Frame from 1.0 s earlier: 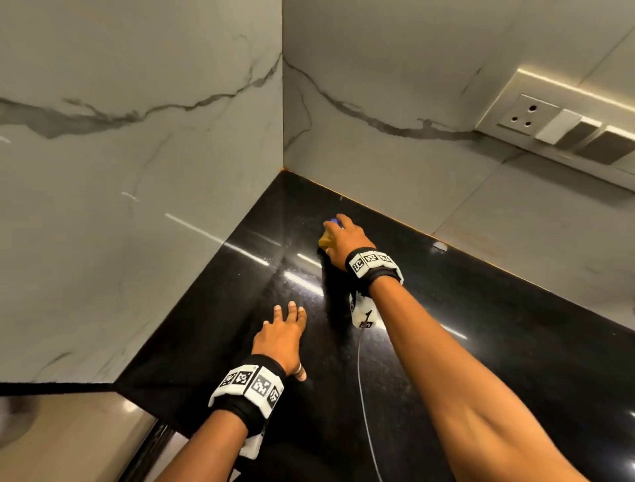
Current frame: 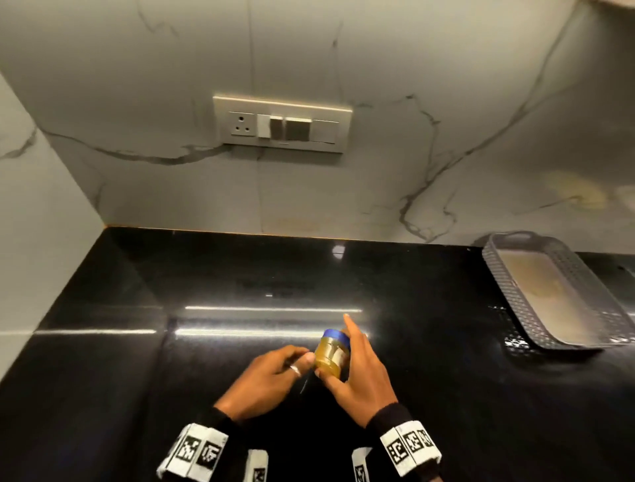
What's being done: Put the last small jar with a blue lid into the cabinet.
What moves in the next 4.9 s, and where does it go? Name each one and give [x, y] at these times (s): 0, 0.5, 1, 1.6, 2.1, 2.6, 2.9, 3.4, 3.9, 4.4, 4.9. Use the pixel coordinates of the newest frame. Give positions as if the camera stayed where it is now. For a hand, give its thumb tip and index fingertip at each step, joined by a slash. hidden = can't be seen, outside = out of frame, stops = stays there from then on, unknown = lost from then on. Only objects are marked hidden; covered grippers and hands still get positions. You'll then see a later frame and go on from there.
small spice jar with blue lid: [332, 353] [343, 341] [333, 309] [378, 244] outside outside outside outside outside outside outside
left hand: [314, 360]/[317, 355] [332, 343]/[344, 341] [323, 334]/[330, 312] [351, 267]/[370, 238] [543, 2]/outside [526, 13]/outside [484, 26]/outside outside outside [517, 1]/outside outside
right hand: [320, 372]/[345, 316] [340, 376]/[358, 318] [331, 343]/[350, 290] [392, 251]/[404, 230] outside outside outside outside outside outside outside

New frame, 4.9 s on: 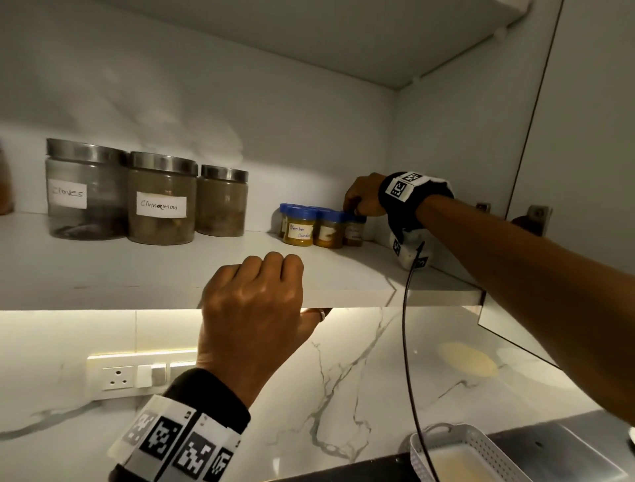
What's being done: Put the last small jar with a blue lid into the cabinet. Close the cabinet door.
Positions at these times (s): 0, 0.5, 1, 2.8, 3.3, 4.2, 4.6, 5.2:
small spice jar with blue lid: [353, 229] [349, 227] [379, 236] [379, 236] [379, 236] hidden hidden hidden
brown cabinet door with printed QR sheet: [587, 169] [587, 169] [587, 169] [587, 169] [583, 139] outside [407, 38] [354, 89]
right hand: [360, 208]/[347, 209] [351, 208]/[340, 207] [351, 132]/[338, 130] unknown

